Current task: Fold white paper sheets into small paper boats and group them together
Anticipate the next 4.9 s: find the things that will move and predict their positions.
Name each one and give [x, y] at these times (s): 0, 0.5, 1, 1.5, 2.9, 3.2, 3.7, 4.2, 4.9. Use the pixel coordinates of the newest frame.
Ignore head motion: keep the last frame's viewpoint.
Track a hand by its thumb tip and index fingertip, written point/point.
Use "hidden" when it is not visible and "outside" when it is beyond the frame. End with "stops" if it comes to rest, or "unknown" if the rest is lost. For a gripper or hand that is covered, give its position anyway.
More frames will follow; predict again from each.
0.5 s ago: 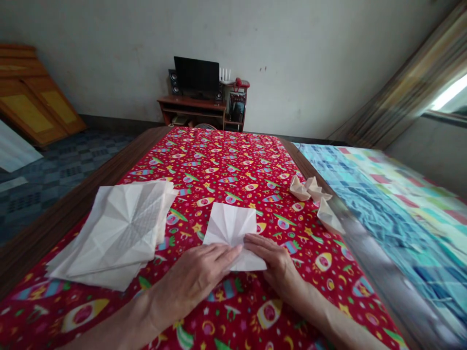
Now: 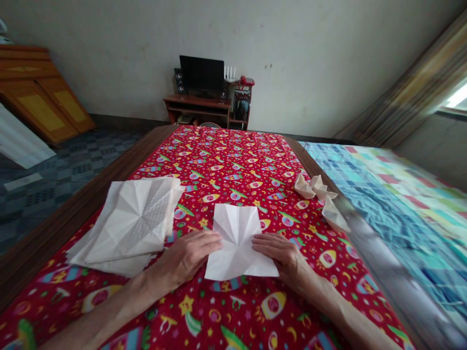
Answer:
white creased paper sheet: [238, 241] [237, 228] [237, 225] stops
left hand: [211, 253]/[224, 247] [215, 234]/[209, 246] [215, 227]/[207, 237] [225, 227]/[235, 212] [245, 245]/[253, 229] [244, 247]/[253, 230] [243, 249]/[250, 228] [231, 246]/[234, 227] [220, 225]/[227, 217]
right hand: [260, 259]/[250, 249] [261, 236]/[265, 247] [259, 228]/[264, 239] [258, 227]/[265, 238] [259, 226]/[265, 239] [259, 228]/[258, 227] [246, 269]/[245, 233] [252, 246]/[246, 228] [233, 248]/[227, 240]

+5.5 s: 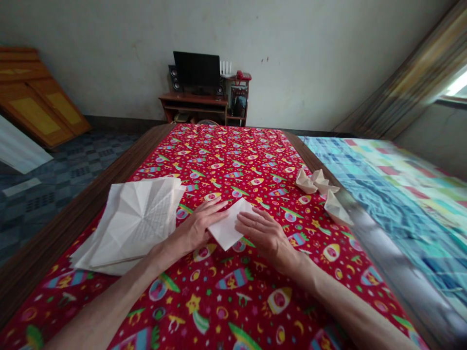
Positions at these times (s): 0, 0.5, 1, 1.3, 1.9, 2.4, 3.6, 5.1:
white creased paper sheet: [232, 224] [242, 236] [244, 226] [243, 224] [242, 225] [244, 223] [241, 220] [241, 225]
left hand: [216, 224]/[230, 214] [223, 245]/[234, 245] [227, 230]/[228, 231] [226, 224]/[228, 208] [228, 224]/[232, 219] [240, 236]/[248, 231] [245, 251]/[253, 233] [224, 244]/[233, 241]
right hand: [248, 234]/[236, 229] [263, 246]/[255, 242] [260, 239]/[264, 249] [259, 230]/[267, 243] [257, 226]/[264, 239] [257, 226]/[264, 238] [252, 259]/[249, 231] [263, 247]/[252, 238]

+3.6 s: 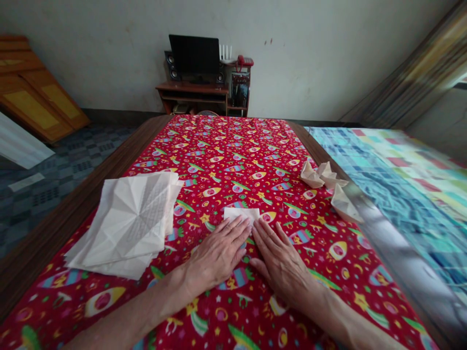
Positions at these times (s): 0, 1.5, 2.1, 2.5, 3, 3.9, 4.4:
white creased paper sheet: [242, 217] [241, 221] [241, 221] [241, 221] [242, 221] [242, 228] [242, 225]
left hand: [245, 249]/[254, 230] [224, 242]/[232, 238] [220, 241]/[222, 243] [221, 238]/[224, 239] [224, 226]/[226, 231] [233, 252]/[238, 251] [231, 243]/[228, 251]
right hand: [252, 257]/[250, 228] [264, 245]/[253, 235] [265, 245]/[254, 236] [265, 246]/[256, 239] [257, 232]/[264, 232] [253, 249]/[254, 253] [257, 247]/[256, 248]

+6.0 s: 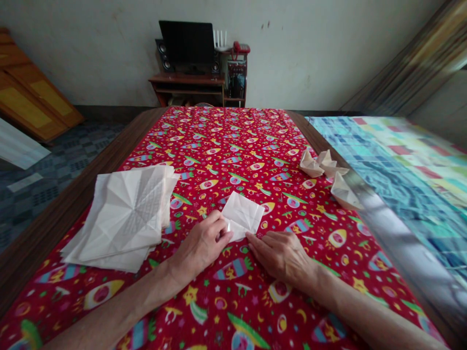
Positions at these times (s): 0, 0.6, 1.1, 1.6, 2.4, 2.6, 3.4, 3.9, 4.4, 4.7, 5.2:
white creased paper sheet: [241, 216] [241, 214] [241, 214] [240, 216] [238, 216] [244, 217] [246, 225] [246, 222] [243, 227] [239, 223] [238, 221]
left hand: [228, 230]/[224, 238] [232, 239]/[244, 234] [231, 246]/[247, 234] [216, 253]/[238, 237] [221, 243]/[229, 240] [222, 234]/[229, 230] [226, 231]/[236, 222] [225, 232]/[237, 224] [226, 242]/[240, 232] [222, 252]/[239, 239] [221, 255]/[239, 240]
right hand: [253, 247]/[250, 242] [254, 244]/[250, 240] [257, 244]/[254, 240] [261, 246]/[257, 241] [254, 214]/[254, 201] [260, 215]/[255, 201] [263, 233]/[259, 235] [265, 252]/[253, 243] [254, 258]/[246, 261] [251, 241]/[251, 245] [247, 228]/[253, 234]

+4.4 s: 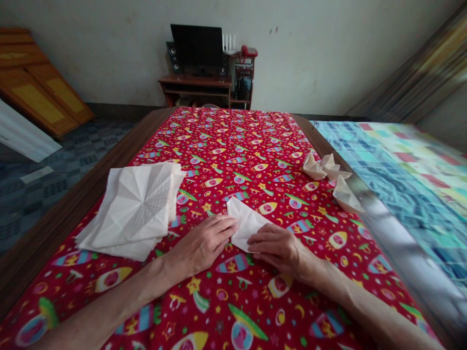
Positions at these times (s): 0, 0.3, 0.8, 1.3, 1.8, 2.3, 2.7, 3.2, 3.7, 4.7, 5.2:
left hand: [229, 238]/[242, 229] [225, 246]/[242, 236] [224, 249]/[242, 237] [227, 250]/[245, 237] [227, 252]/[246, 238] [230, 254]/[248, 240] [227, 253]/[247, 238] [228, 253]/[249, 239] [213, 238]/[240, 239] [218, 241]/[240, 241] [219, 241]/[239, 241]
right hand: [256, 254]/[248, 256] [253, 238]/[253, 242] [250, 225]/[255, 231] [251, 223]/[256, 229] [250, 222]/[257, 229] [252, 247]/[243, 239] [253, 275]/[245, 243] [272, 261]/[260, 241] [261, 258]/[250, 243] [248, 227]/[253, 230] [249, 225]/[255, 232]

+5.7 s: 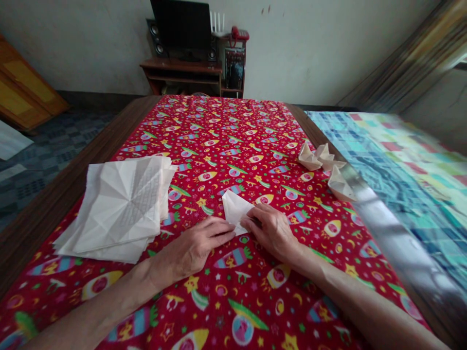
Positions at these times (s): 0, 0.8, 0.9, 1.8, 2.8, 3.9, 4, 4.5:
white creased paper sheet: [236, 212] [237, 211] [237, 211] [243, 211] [244, 212] [246, 216] stops
left hand: [217, 240]/[240, 237] [216, 243]/[242, 235] [217, 243]/[242, 235] [220, 246]/[242, 235] [221, 239]/[244, 225] [239, 221]/[245, 194] [239, 222]/[244, 195] [238, 221]/[242, 199]
right hand: [244, 220]/[250, 225] [246, 219]/[253, 226] [246, 219]/[253, 226] [243, 272]/[236, 235] [249, 252]/[238, 234] [262, 225]/[266, 217] [263, 225]/[267, 219] [264, 222]/[266, 225]

